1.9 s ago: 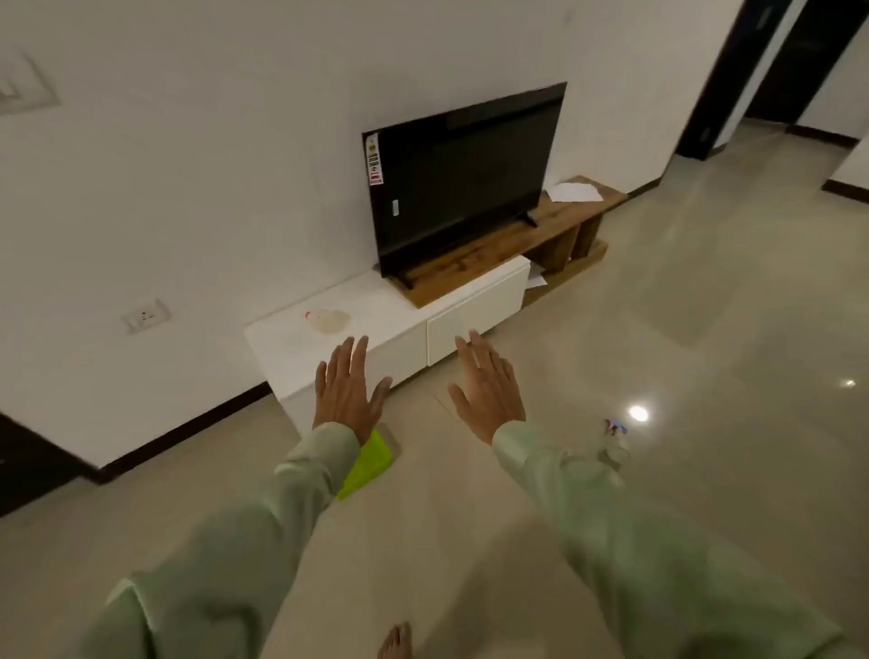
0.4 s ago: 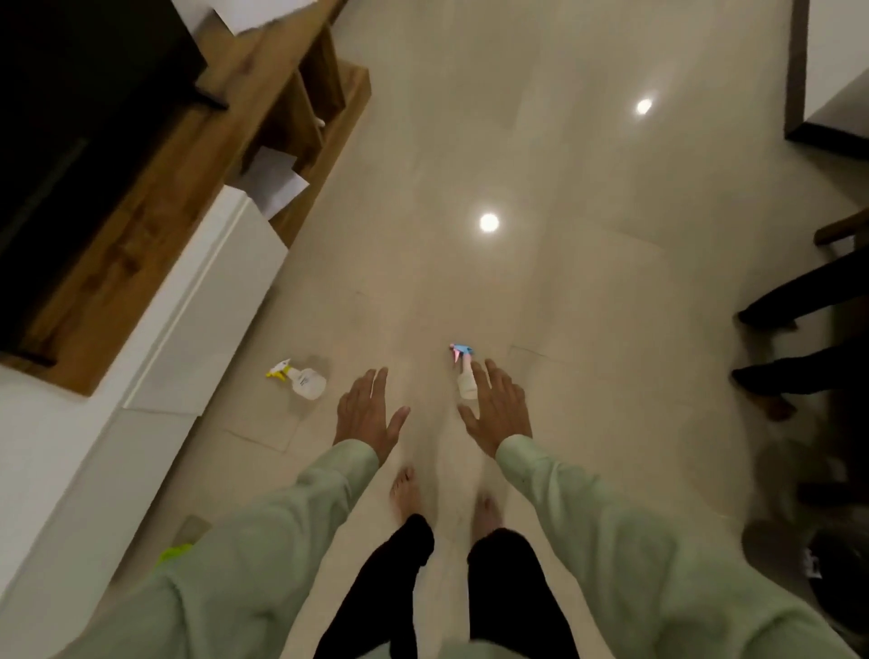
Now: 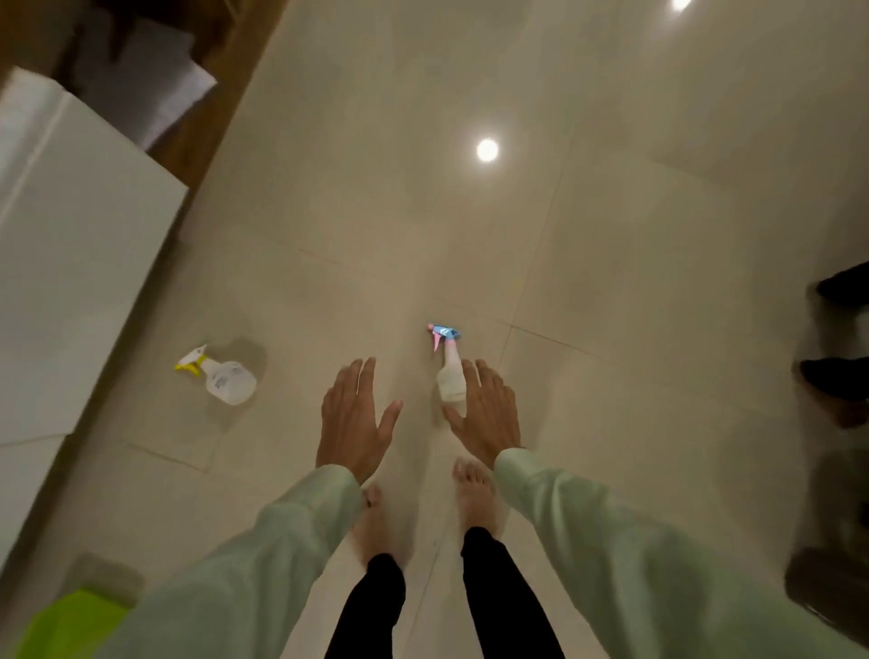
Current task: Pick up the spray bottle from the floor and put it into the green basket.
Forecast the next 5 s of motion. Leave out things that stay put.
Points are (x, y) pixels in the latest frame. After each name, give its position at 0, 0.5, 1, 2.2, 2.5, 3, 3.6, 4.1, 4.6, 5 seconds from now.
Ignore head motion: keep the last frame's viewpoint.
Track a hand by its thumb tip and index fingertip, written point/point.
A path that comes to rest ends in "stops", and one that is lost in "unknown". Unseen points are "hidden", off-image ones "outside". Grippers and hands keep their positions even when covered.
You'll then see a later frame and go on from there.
spray bottle with blue and pink trigger: (451, 371) (450, 368) (400, 401) outside outside (46, 647) stops
left hand: (395, 399)/(369, 360) (408, 385)/(389, 364) (335, 438)/(305, 419) outside outside outside outside outside (101, 452)/(85, 435) (168, 419)/(154, 406)
right hand: (447, 403)/(468, 364) (430, 371)/(450, 364) (379, 411)/(385, 396) outside outside outside outside (45, 563)/(53, 516) (162, 412)/(181, 371) (203, 380)/(220, 370)

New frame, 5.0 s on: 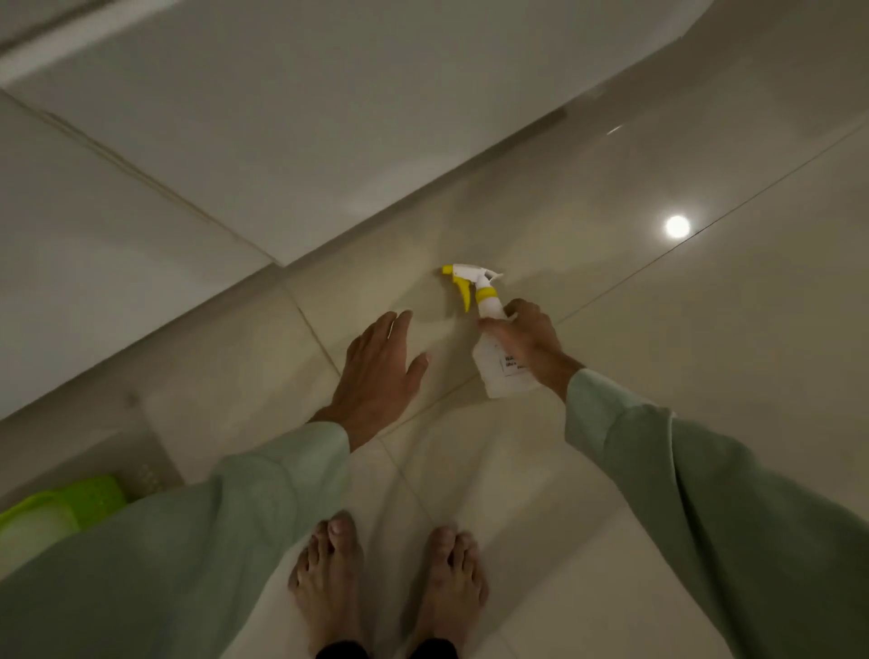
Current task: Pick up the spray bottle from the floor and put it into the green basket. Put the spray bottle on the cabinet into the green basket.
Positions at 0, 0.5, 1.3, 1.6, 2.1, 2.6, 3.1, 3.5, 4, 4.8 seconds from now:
spray bottle with yellow and white trigger: (498, 340) (390, 410) outside outside outside outside stops
left hand: (426, 352)/(405, 310) (206, 454)/(172, 381) outside outside outside outside unknown
right hand: (478, 320)/(499, 319) (364, 376)/(376, 353) outside outside outside outside unknown

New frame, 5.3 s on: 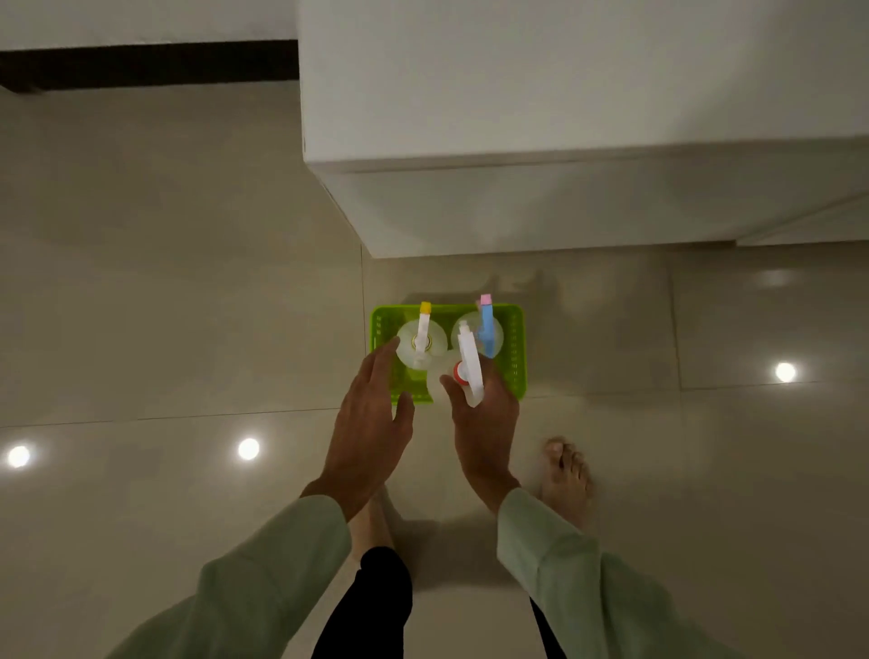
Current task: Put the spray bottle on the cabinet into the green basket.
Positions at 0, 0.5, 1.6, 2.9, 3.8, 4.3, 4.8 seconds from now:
spray bottle with yellow and white trigger: (421, 341) (421, 341) (408, 328) stops
spray bottle with red collar and white trigger: (456, 375) (453, 362) (441, 367) (446, 364) stops
left hand: (408, 392)/(397, 339) (423, 348)/(406, 316) (413, 321)/(399, 338) (466, 359)/(442, 354) (456, 354)/(434, 361) (406, 321)/(395, 338) (411, 320)/(400, 337)
right hand: (444, 374)/(459, 363) (443, 363)/(461, 343) (430, 370)/(446, 355) (494, 325)/(505, 326) (480, 327)/(501, 322) (492, 327)/(502, 330) (489, 329)/(503, 336)

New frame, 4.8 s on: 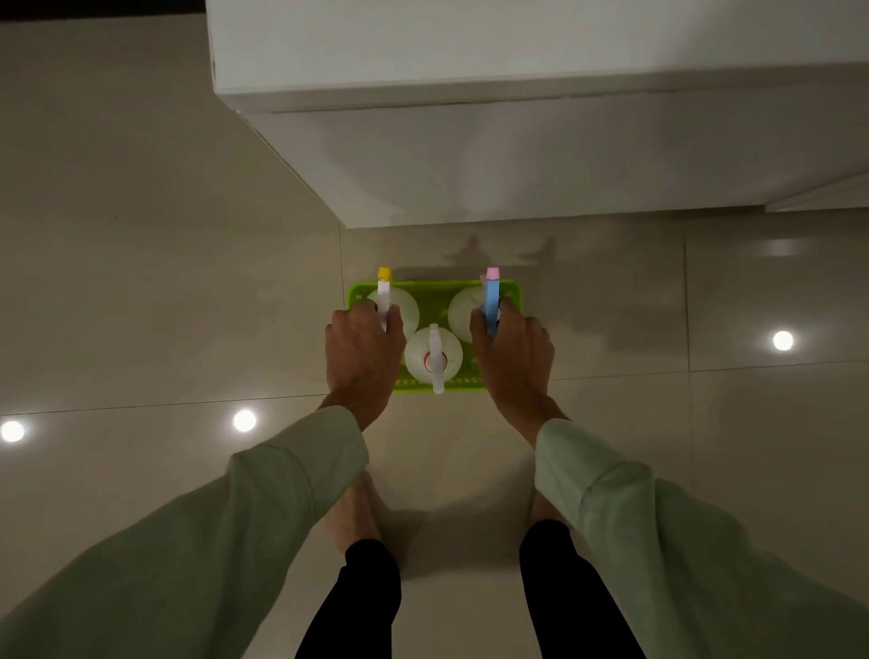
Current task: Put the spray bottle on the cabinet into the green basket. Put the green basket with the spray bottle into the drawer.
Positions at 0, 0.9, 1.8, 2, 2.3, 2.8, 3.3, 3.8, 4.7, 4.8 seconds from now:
spray bottle with blue and pink trigger: (477, 310) outside stops
spray bottle with yellow and white trigger: (392, 310) outside stops
spray bottle with red collar and white trigger: (433, 357) (422, 355) outside stops
green plastic basket: (434, 336) (434, 336) (434, 335) (434, 335) (436, 336) (481, 349) (709, 12) outside outside outside
left hand: (389, 302)/(378, 321) (366, 331)/(345, 325) (373, 360)/(332, 324) (368, 362)/(351, 320) (354, 362)/(351, 322) (320, 407)/(318, 307) (237, 151)/outside outside (445, 166)/(458, 165) (477, 256)/(492, 266)
right hand: (480, 310)/(496, 318) (429, 356)/(441, 353) (496, 361)/(516, 332) (513, 359)/(501, 336) (527, 365)/(509, 345) (648, 394)/(619, 345) outside outside (848, 139)/(818, 137) (722, 224)/(684, 231)

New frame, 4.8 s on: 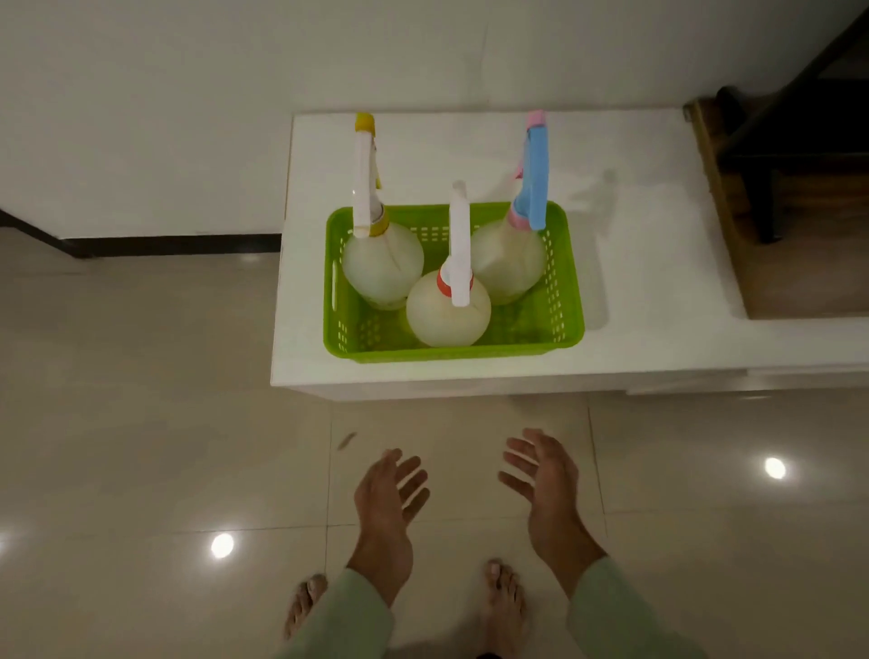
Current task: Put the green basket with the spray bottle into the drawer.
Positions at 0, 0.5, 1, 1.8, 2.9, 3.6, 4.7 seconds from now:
green plastic basket: (452, 283) (452, 283) (452, 283) (452, 283) (452, 283) (452, 283) (557, 525)
white cabinet drawer: (489, 387) (481, 376) (500, 397) (508, 451) (525, 557) stops
left hand: (394, 455)/(408, 455) (395, 395)/(418, 391) (411, 418)/(429, 419) (428, 489)/(450, 456) (420, 471)/(417, 445) (332, 327)/(336, 282) (427, 519)/(422, 488)
right hand: (533, 436)/(520, 435) (521, 392)/(491, 387) (507, 412)/(490, 417) (530, 490)/(511, 453) (561, 463)/(562, 434) (577, 313)/(553, 271) (638, 523)/(622, 473)

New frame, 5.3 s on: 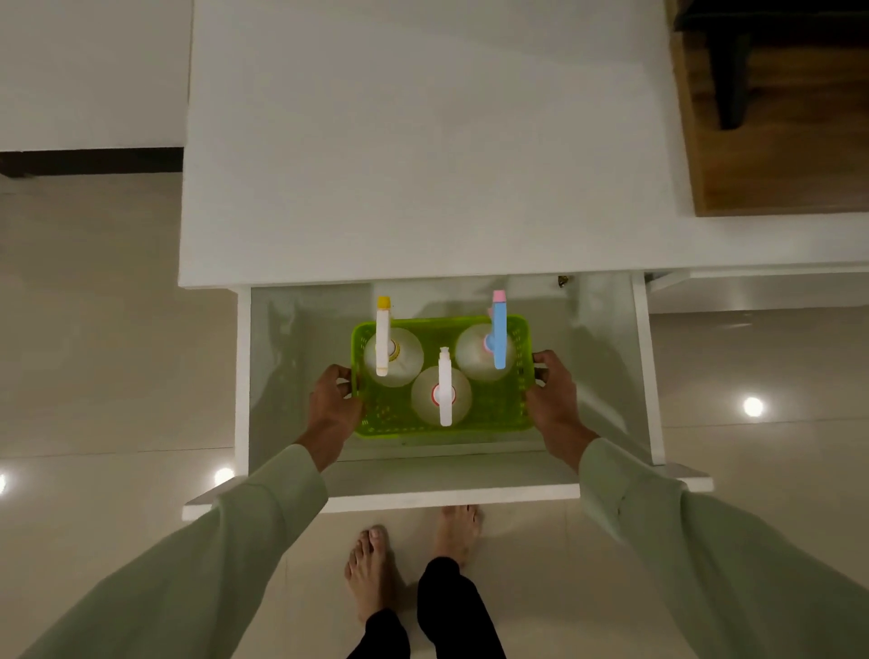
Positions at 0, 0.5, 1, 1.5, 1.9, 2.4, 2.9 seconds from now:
green plastic basket: (441, 376) (446, 370) (445, 385) (439, 425) stops
white cabinet drawer: (448, 455) (448, 455) (448, 455) (448, 455) (450, 459) (449, 424) (445, 339)
left hand: (360, 408)/(358, 383) (368, 407)/(368, 382) (374, 400)/(369, 387) (364, 420)/(345, 383) (423, 523)/(412, 486) (407, 467)/(400, 442) (409, 356)/(394, 270)
right hand: (530, 388)/(520, 367) (523, 382)/(516, 367) (519, 385)/(519, 379) (529, 406)/(533, 378) (485, 514)/(493, 482) (504, 460)/(504, 444) (505, 345)/(491, 266)

